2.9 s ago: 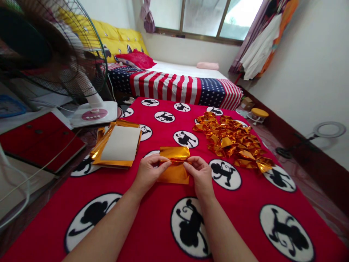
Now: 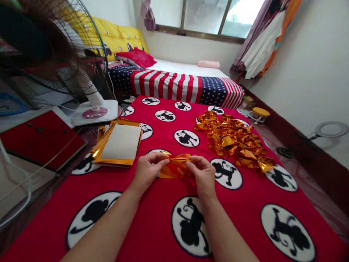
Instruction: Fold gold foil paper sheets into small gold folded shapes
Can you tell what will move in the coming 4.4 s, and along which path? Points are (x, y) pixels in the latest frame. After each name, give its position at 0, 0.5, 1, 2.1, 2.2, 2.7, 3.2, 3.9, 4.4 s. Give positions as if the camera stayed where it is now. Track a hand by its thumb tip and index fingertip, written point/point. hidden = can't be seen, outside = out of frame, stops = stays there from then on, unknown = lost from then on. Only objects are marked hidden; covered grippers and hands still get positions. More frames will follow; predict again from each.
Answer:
left hand: (170, 161)/(168, 158) (166, 158)/(166, 160) (165, 162)/(171, 165) (175, 166)/(174, 165) (174, 166)/(174, 165) (174, 165)/(174, 165) (174, 165)/(174, 166) (173, 165)/(172, 163) (173, 165)/(171, 163)
right hand: (186, 162)/(190, 160) (185, 162)/(188, 160) (184, 163)/(187, 161) (182, 164)/(186, 158) (182, 164)/(186, 157) (183, 163)/(185, 164) (187, 162)/(186, 167) (185, 163)/(183, 162) (184, 164)/(183, 162)

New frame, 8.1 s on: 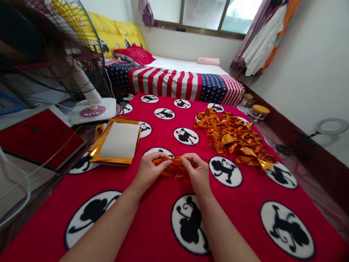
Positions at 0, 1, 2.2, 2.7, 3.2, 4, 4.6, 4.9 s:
gold foil paper sheet: (174, 167) (174, 167) (173, 166) (173, 166) (173, 166) (173, 174) stops
right hand: (183, 158)/(181, 161) (183, 158)/(181, 161) (184, 159)/(185, 161) (187, 158)/(188, 161) (187, 157)/(189, 162) (185, 164)/(186, 169) (185, 166)/(183, 165) (185, 165)/(183, 165)

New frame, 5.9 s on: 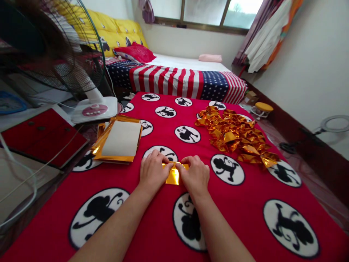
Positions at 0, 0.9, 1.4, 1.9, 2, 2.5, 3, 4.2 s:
left hand: (172, 163)/(168, 164) (167, 162)/(166, 163) (164, 162)/(166, 163) (168, 162)/(163, 159) (168, 162)/(163, 160) (170, 162)/(164, 163) (176, 165)/(171, 160) (169, 164)/(164, 154)
right hand: (179, 163)/(182, 164) (183, 163)/(183, 164) (189, 165)/(186, 164) (190, 165)/(187, 163) (190, 165)/(187, 163) (187, 164)/(185, 159) (178, 167)/(178, 166) (183, 166)/(179, 163)

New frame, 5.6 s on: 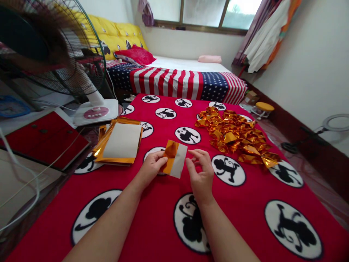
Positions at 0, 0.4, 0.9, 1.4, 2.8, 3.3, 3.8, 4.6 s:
gold foil paper sheet: (174, 159) (173, 173) (177, 166) (180, 166) (179, 167) (178, 164) (175, 157) (174, 157)
left hand: (170, 158)/(172, 161) (170, 165)/(171, 172) (169, 154)/(171, 146) (174, 165)/(174, 151) (166, 158)/(175, 153) (164, 161)/(173, 151) (164, 156)/(170, 149) (171, 156)/(170, 150)
right hand: (189, 159)/(187, 153) (180, 165)/(183, 147) (190, 157)/(191, 160) (194, 155)/(195, 158) (192, 156)/(192, 156) (186, 164)/(188, 150) (185, 164)/(183, 159) (184, 163)/(182, 161)

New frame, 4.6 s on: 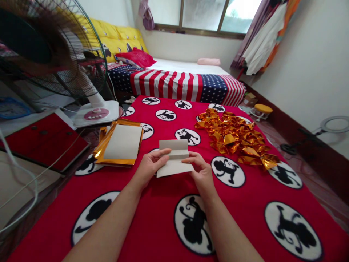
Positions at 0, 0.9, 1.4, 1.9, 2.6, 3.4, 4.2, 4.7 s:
left hand: (171, 158)/(171, 151) (171, 164)/(171, 156) (170, 163)/(169, 159) unknown
right hand: (184, 165)/(183, 163) (178, 170)/(174, 165) (175, 172)/(172, 171) (183, 162)/(187, 173) (188, 159)/(188, 167) (183, 165)/(184, 159) (184, 162)/(180, 160) (191, 157)/(186, 154)

